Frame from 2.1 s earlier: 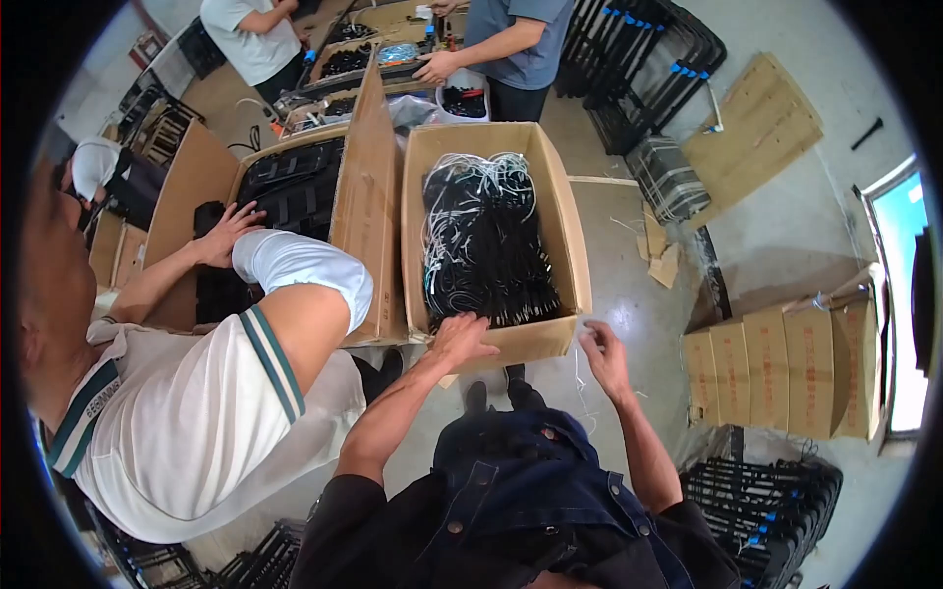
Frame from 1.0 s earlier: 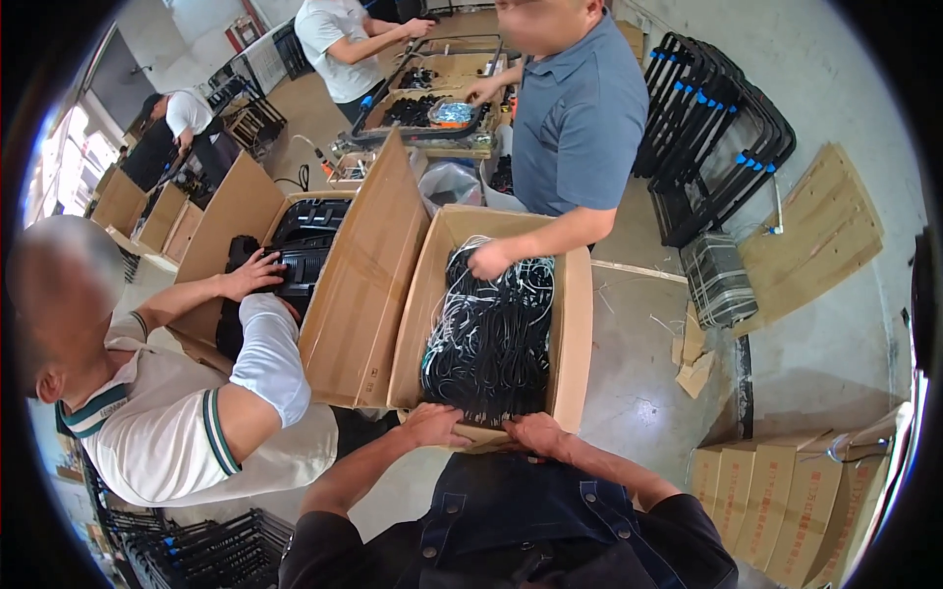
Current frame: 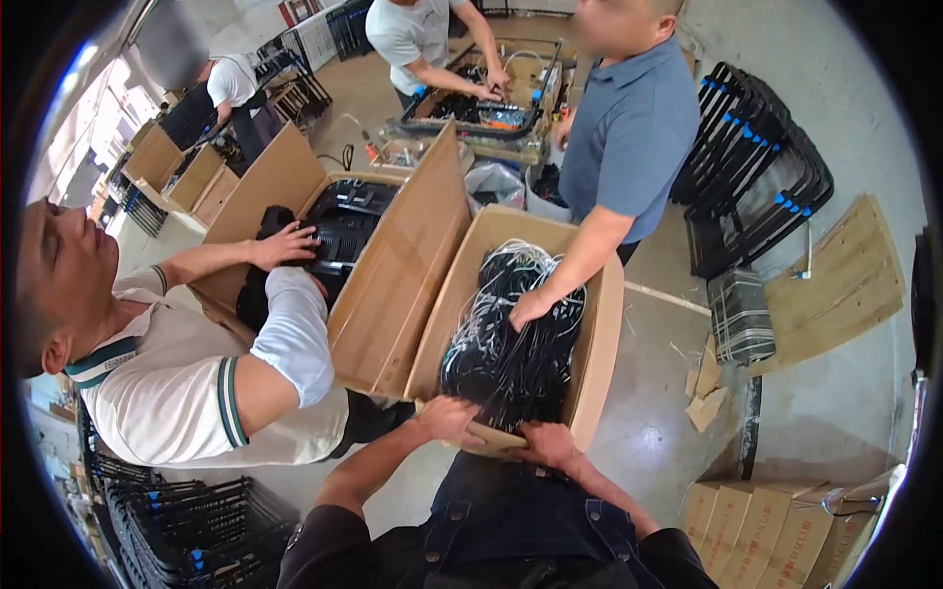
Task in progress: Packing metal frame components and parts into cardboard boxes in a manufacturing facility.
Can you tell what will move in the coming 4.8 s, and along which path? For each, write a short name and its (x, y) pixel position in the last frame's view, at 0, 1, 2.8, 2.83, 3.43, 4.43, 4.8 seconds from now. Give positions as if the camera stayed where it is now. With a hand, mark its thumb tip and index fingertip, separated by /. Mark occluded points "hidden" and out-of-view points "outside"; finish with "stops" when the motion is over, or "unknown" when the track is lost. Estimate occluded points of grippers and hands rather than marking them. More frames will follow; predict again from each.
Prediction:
left hand: (480, 443)/(467, 415) (482, 444)/(468, 417) (485, 443)/(471, 413) (485, 443)/(471, 413) (483, 441)/(471, 411) (433, 359)/(419, 342) (433, 362)/(423, 355)
right hand: (510, 452)/(528, 434) (512, 452)/(528, 434) (517, 452)/(528, 432) (516, 452)/(528, 432) (554, 394)/(570, 369) (579, 357)/(595, 337) (583, 359)/(597, 341)

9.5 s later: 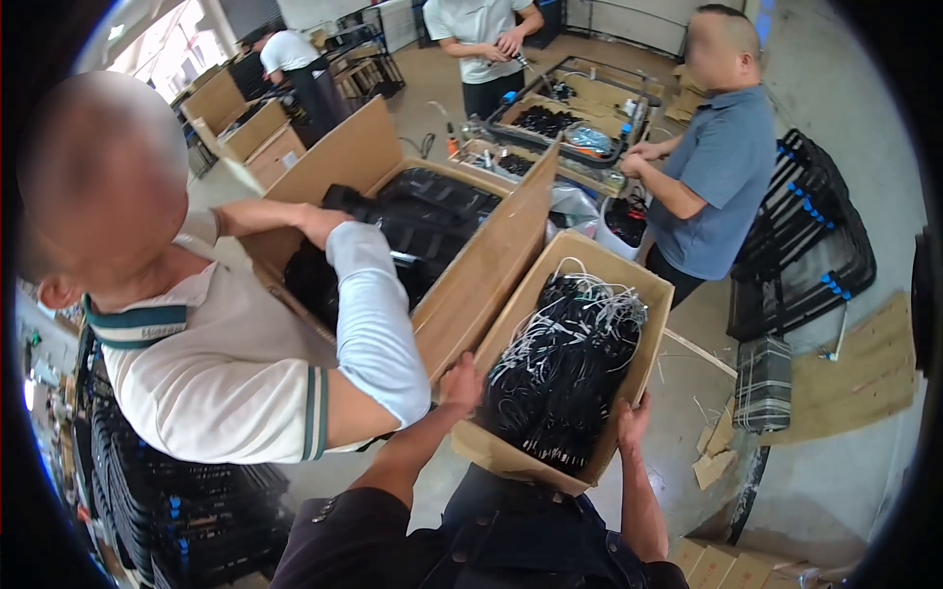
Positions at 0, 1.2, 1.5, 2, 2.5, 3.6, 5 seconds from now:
left hand: (479, 371)/(470, 364) (476, 374)/(465, 365) (476, 373)/(465, 364) (477, 371)/(466, 355) (513, 343)/(505, 333) (470, 372)/(461, 361) (476, 376)/(466, 367)

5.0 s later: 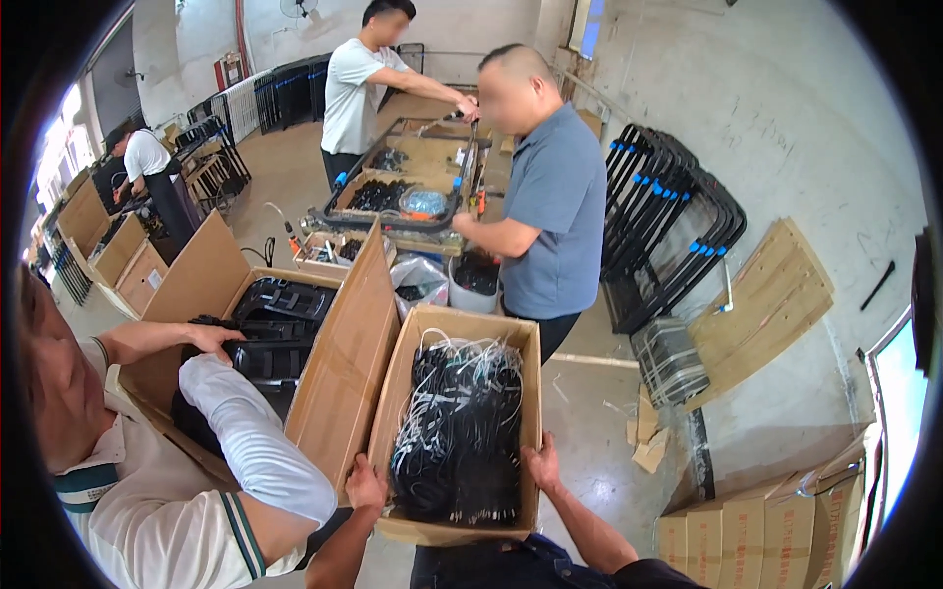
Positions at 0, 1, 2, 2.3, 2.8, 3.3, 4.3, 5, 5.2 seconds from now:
left hand: (377, 469)/(365, 464) (377, 471)/(364, 465) (377, 468)/(365, 462) (377, 468)/(365, 462) (377, 469)/(365, 463) (376, 469)/(365, 463) (371, 477)/(367, 481) (374, 462)/(365, 454) (390, 449)/(381, 438)

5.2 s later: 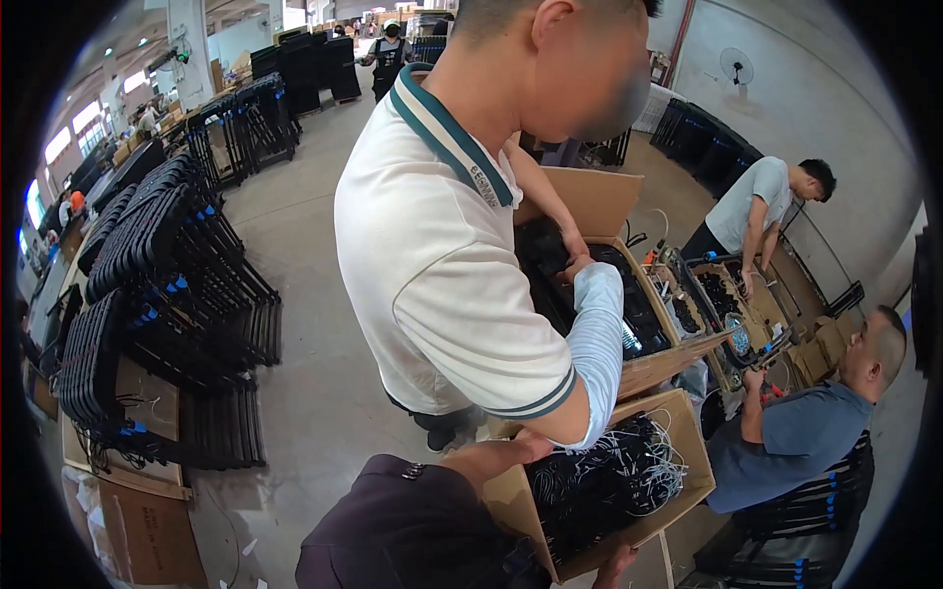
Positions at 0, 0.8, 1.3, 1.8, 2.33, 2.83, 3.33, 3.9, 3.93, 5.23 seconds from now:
left hand: (565, 437)/(568, 425) (539, 453)/(533, 449) (542, 433)/(539, 421) (542, 434)/(539, 422) (536, 434)/(535, 424) (543, 428)/(547, 419) (532, 421)/(549, 419) (542, 439)/(545, 424) stops

